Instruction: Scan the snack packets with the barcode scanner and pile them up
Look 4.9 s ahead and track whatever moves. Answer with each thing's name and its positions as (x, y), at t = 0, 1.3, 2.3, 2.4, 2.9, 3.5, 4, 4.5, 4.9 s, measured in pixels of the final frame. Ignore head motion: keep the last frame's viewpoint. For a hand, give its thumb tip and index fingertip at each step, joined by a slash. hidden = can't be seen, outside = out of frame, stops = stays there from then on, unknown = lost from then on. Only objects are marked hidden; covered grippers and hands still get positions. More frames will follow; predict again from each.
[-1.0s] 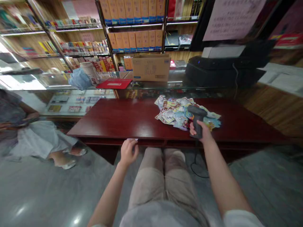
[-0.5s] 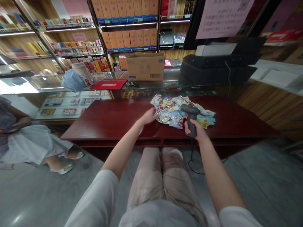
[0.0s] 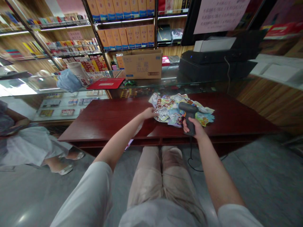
black handheld barcode scanner: (189, 115) (186, 114) (159, 106) (159, 106) (162, 105) (173, 101) (178, 99) (186, 99) (186, 100)
yellow-green snack packet: (161, 115) (152, 105) (137, 93) (137, 94) (137, 98) (108, 112) stops
left hand: (159, 115)/(157, 114) (152, 112)/(151, 105) (140, 98)/(138, 97) (140, 99)/(138, 96) (138, 102)/(135, 100) (108, 115)/(104, 112) (113, 111)/(109, 108) (168, 106)/(165, 104) (169, 106)/(166, 103)
right hand: (188, 118)/(187, 121) (185, 118)/(184, 122) (157, 109)/(158, 110) (157, 110)/(158, 110) (160, 109)/(162, 110) (172, 104)/(173, 111) (176, 102)/(177, 109) (184, 102)/(185, 108) (185, 103)/(185, 109)

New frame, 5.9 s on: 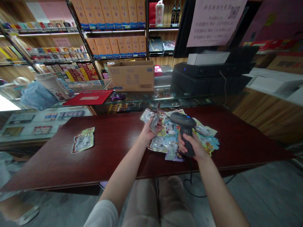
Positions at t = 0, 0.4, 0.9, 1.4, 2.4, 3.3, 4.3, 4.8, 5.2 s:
black handheld barcode scanner: (185, 129) (180, 132) (178, 136) (175, 135) (173, 135) (181, 134) (176, 124) (169, 120) (165, 118)
yellow-green snack packet: (155, 119) (150, 120) (151, 120) (145, 115) (124, 124) (107, 137) (111, 133) stops
yellow-green snack packet: hidden hidden hidden hidden (154, 131) (154, 131) (144, 115) (141, 108) (137, 106)
left hand: (154, 116)/(159, 118) (139, 112)/(159, 114) (151, 116)/(151, 114) (148, 115)/(146, 111) (127, 121)/(123, 116) (113, 130)/(112, 125) (143, 113)/(141, 113) (143, 111)/(138, 109) (140, 110)/(136, 107)
right hand: (183, 134)/(184, 140) (178, 139)/(178, 141) (175, 143)/(175, 142) (170, 141)/(170, 139) (168, 143)/(170, 143) (177, 139)/(180, 148) (175, 129)/(177, 134) (167, 125)/(169, 129) (162, 123)/(163, 123)

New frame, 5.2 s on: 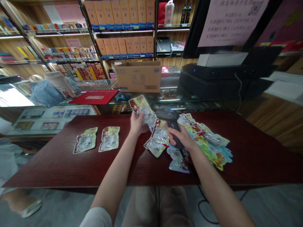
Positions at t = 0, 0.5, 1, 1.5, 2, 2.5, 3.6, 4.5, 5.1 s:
black handheld barcode scanner: (171, 123) (170, 125) (185, 126) (198, 134) (196, 136) (196, 136) (173, 128) (165, 132) (165, 132)
yellow-green snack packet: (142, 109) (141, 108) (132, 118) (116, 132) (123, 127) (124, 134) stops
yellow-green snack packet: (161, 132) (161, 132) (161, 132) (161, 132) (161, 132) (166, 131) (142, 111) (136, 113) (137, 113)
left hand: (144, 112)/(141, 109) (143, 112)/(140, 109) (132, 119)/(129, 116) (114, 131)/(108, 128) (126, 131)/(119, 124) (163, 131)/(155, 127) (141, 111)/(135, 108) (135, 113)/(131, 109) (136, 114)/(132, 109)
right hand: (168, 129)/(169, 129) (168, 131)/(167, 130) (184, 132)/(184, 137) (200, 141)/(197, 150) (197, 143)/(194, 147) (196, 143)/(195, 148) (172, 133)/(172, 135) (163, 137)/(162, 136) (163, 138)/(162, 136)

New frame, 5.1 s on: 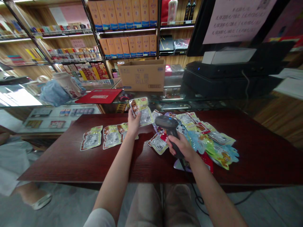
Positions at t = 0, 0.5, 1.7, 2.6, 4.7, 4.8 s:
black handheld barcode scanner: (169, 130) (171, 130) (190, 126) (192, 125) (181, 128) (181, 128)
yellow-green snack packet: (142, 112) (135, 118) (109, 134) stops
light blue spouted pouch: hidden hidden (168, 122) (161, 118) (153, 108) (150, 109)
left hand: (140, 112)/(136, 107) (133, 117)/(130, 112) (160, 128)/(158, 122) (159, 124)/(154, 111) (154, 117)/(151, 112) (150, 117)/(148, 113)
right hand: (167, 136)/(166, 134) (169, 135)/(172, 139) (190, 129)/(189, 136) (190, 129)/(190, 133) (179, 132)/(180, 136) (179, 132)/(181, 136)

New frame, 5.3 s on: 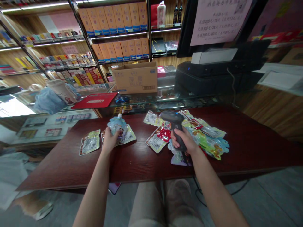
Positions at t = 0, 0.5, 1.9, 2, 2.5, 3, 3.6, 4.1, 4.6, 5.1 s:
black handheld barcode scanner: (175, 125) (179, 124) (194, 121) (194, 121) (176, 122) (162, 123) (161, 126) (162, 126) (162, 126) (165, 126)
light blue spouted pouch: (117, 125) (120, 131) stops
yellow-green snack packet: (153, 119) (153, 119) (158, 117) (157, 114) (147, 108) (130, 108) (131, 109) (130, 111) (109, 129) (108, 131)
left hand: (119, 130)/(114, 128) (118, 131)/(110, 126) (152, 120)/(149, 116) (152, 118)/(148, 116) (147, 117)/(143, 112) (133, 114)/(127, 114) (134, 116)/(128, 115) (132, 116)/(126, 116) (108, 132)/(104, 132) unknown
right hand: (174, 129)/(176, 132) (178, 127)/(180, 131) (193, 124)/(194, 130) (192, 124)/(193, 130) (175, 125)/(176, 128) (159, 127)/(157, 125) (159, 130)/(158, 130) (160, 130)/(159, 129) (160, 130)/(158, 129) (163, 129)/(159, 126)

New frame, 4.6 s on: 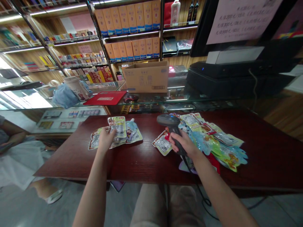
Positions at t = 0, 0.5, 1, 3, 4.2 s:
black handheld barcode scanner: (172, 129) (175, 128) (177, 125) (185, 126) (186, 129)
red and white snack packet: (168, 136) (168, 136) (168, 136) (149, 109) hidden
right hand: (170, 133)/(167, 131) (173, 132)/(169, 128) (176, 130)/(175, 133) (184, 130)/(181, 130) (185, 134)/(184, 135)

